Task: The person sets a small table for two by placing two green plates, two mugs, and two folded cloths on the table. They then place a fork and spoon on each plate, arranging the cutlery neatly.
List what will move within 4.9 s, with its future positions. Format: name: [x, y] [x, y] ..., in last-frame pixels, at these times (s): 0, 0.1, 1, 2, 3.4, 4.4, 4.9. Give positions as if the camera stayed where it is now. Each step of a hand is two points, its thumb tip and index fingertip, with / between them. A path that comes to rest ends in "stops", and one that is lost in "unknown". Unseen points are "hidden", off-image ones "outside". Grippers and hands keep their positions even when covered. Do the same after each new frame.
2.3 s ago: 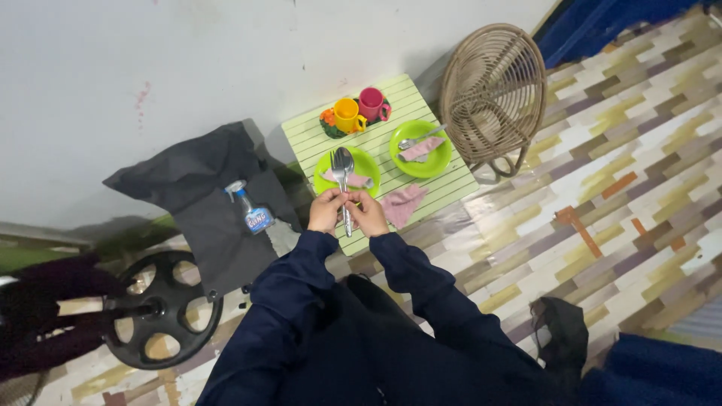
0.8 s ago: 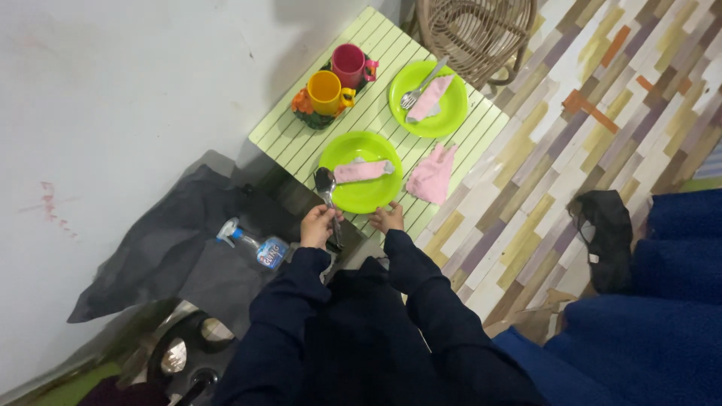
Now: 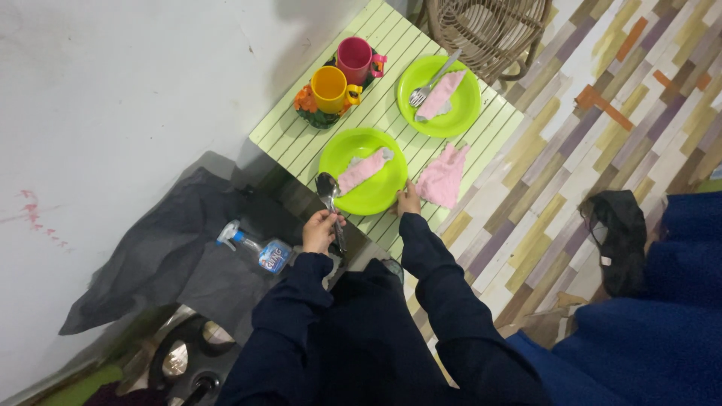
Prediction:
metal spoon: [333, 209] [333, 210] [340, 209] [367, 210] [364, 201] [351, 202] [351, 202]
metal fork: [334, 212] [334, 213] [336, 210] [334, 212] [325, 219] [357, 222] [354, 208]
green plate with rolled napkin: [362, 171] [361, 173] [346, 185] stops
left hand: [333, 216]/[336, 213] [334, 215]/[336, 213] [340, 213]/[342, 211] [338, 213]/[341, 208] [334, 220]/[334, 213] [350, 231]/[350, 233] [344, 231]/[342, 229]
right hand: [399, 190]/[405, 175] [399, 187]/[403, 171] [388, 193]/[405, 184] [364, 215]/[364, 216] [363, 207]/[367, 205] [368, 207]/[369, 213] [353, 210]/[355, 208]

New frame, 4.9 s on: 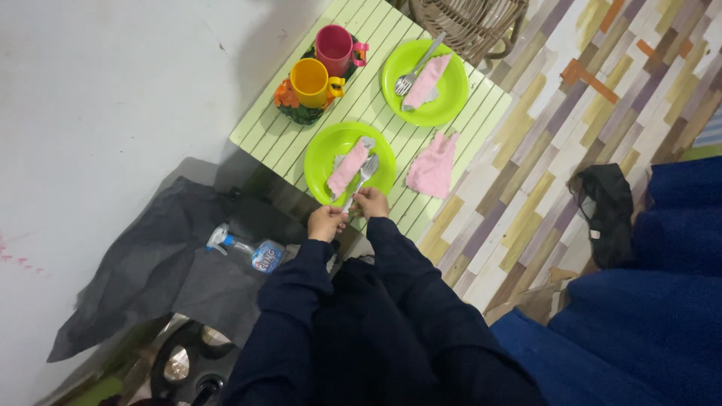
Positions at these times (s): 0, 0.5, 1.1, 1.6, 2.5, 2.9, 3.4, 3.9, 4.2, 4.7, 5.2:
metal fork: [357, 191] [358, 186] [355, 185] [363, 173] stops
pink and grey cloth: [432, 167] [432, 167] [432, 167] [432, 167] [423, 171] [394, 227] [379, 284] [425, 270] [493, 227] [593, 213] [659, 167]
left hand: [346, 214]/[343, 212] [339, 214]/[334, 215] [336, 215]/[331, 219] [327, 213]/[321, 220] [343, 223]/[345, 233] [360, 222]/[341, 191] [332, 221]/[336, 212] [361, 210]/[367, 208] [396, 180]/[393, 177] [508, 165]/[511, 154] [562, 131]/[566, 117]
right hand: [353, 193]/[355, 190] [356, 192]/[362, 189] [358, 195]/[363, 192] [398, 188]/[404, 180] [409, 183]/[425, 165] [403, 200]/[397, 189] [414, 218]/[414, 214] [467, 198]/[457, 198] [504, 172]/[497, 172] [555, 214]/[554, 205] [613, 140]/[610, 118]

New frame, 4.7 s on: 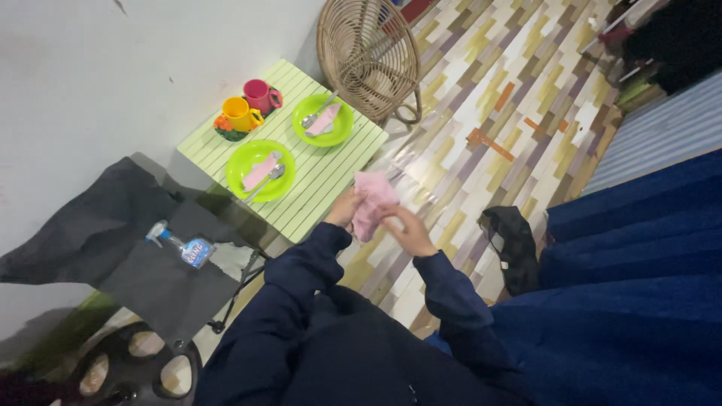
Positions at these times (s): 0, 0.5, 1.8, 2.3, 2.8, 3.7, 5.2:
pink and grey cloth: [372, 203] [398, 181] [370, 80] [339, 129] [338, 159] [333, 164] [336, 121]
left hand: [366, 192]/[372, 187] [387, 163]/[395, 156] [339, 105]/[336, 105] [306, 137]/[317, 114] [293, 179]/[307, 179] [313, 167]/[322, 157] [327, 130]/[326, 126]
right hand: [385, 222]/[384, 215] [425, 172]/[428, 158] [379, 63]/[373, 57] [370, 105]/[357, 102] [353, 129]/[344, 124] [345, 169]/[339, 159] [357, 138]/[351, 119]

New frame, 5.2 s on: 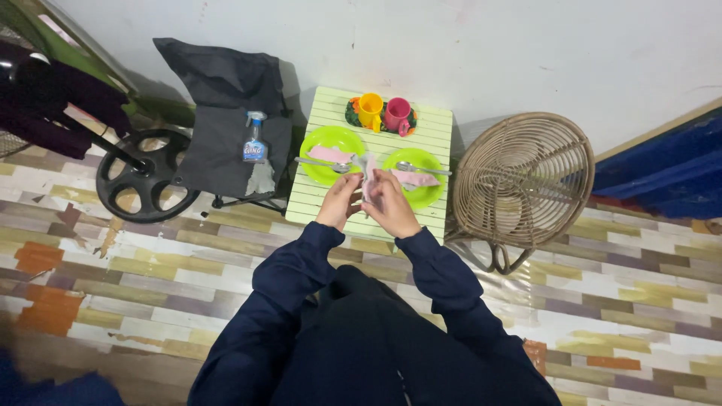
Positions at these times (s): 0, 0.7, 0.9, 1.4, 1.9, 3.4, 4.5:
pink and grey cloth: [370, 182] [378, 184] [383, 188] [372, 187] [359, 181] [376, 206] [377, 196]
left hand: [353, 178]/[361, 177] [356, 180]/[359, 183] [348, 178]/[351, 176] [342, 181]/[344, 183] [328, 178]/[334, 166] [361, 184]/[377, 186] [374, 180]/[381, 177]
right hand: [363, 205]/[375, 190] [405, 187]/[405, 181] [423, 174]/[424, 170] [403, 181]/[409, 175] [397, 188]/[408, 177] [400, 183]/[416, 177] [398, 187]/[397, 178]

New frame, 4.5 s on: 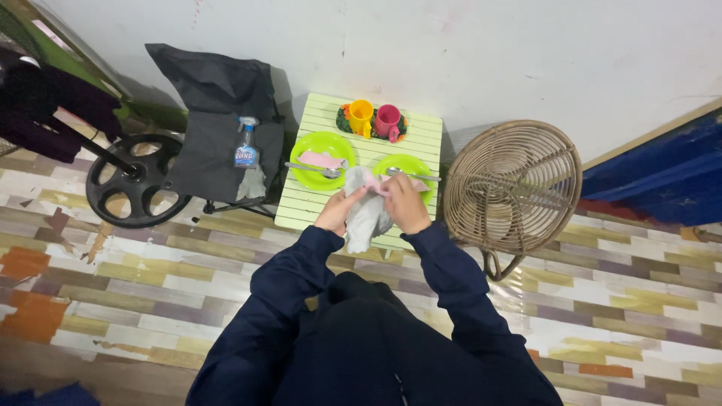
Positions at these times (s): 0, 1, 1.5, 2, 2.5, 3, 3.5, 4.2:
pink and grey cloth: [365, 206] [340, 193] [345, 194] stops
left hand: [362, 190]/[369, 187] [336, 183]/[336, 175] [337, 181]/[339, 177] [340, 189]/[342, 176] [345, 182]/[350, 183] [346, 190]/[348, 183] [343, 184]/[343, 181] [346, 191]/[342, 181]
right hand: [386, 197]/[384, 188] [367, 199]/[369, 188] [357, 193]/[362, 182] [359, 195]/[363, 178] [353, 195]/[360, 180] [363, 196]/[367, 182] [353, 201]/[360, 186] [367, 190]/[366, 185]

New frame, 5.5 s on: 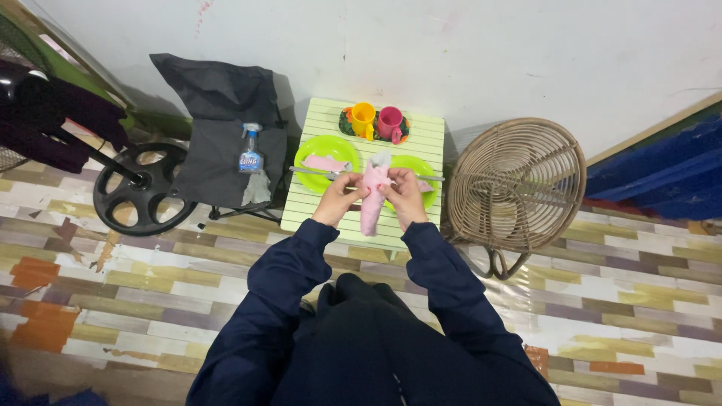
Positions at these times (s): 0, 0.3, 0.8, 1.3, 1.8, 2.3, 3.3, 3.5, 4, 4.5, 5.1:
pink and grey cloth: [373, 193] [364, 195] [379, 205] [374, 196] [373, 187] [377, 188] [363, 185] [363, 189] [363, 185] [367, 179] [369, 183]
left hand: [365, 191]/[364, 180] [359, 188]/[354, 186] [374, 200]/[374, 189] [360, 185]/[354, 157] [361, 184]/[357, 176] [363, 185]/[357, 188] [355, 184]/[359, 178] [357, 188]/[359, 180] [352, 185]/[352, 177] [360, 185]/[368, 173] [364, 184]/[362, 170]
right hand: [381, 187]/[389, 172] [377, 193]/[386, 188] [378, 194]/[377, 184] [395, 180]/[394, 171] [387, 180]/[385, 170] [389, 177]/[390, 172] [375, 198]/[373, 189] [371, 198]/[369, 186] [369, 196]/[372, 191] [360, 203]/[371, 181] [379, 190]/[380, 181]

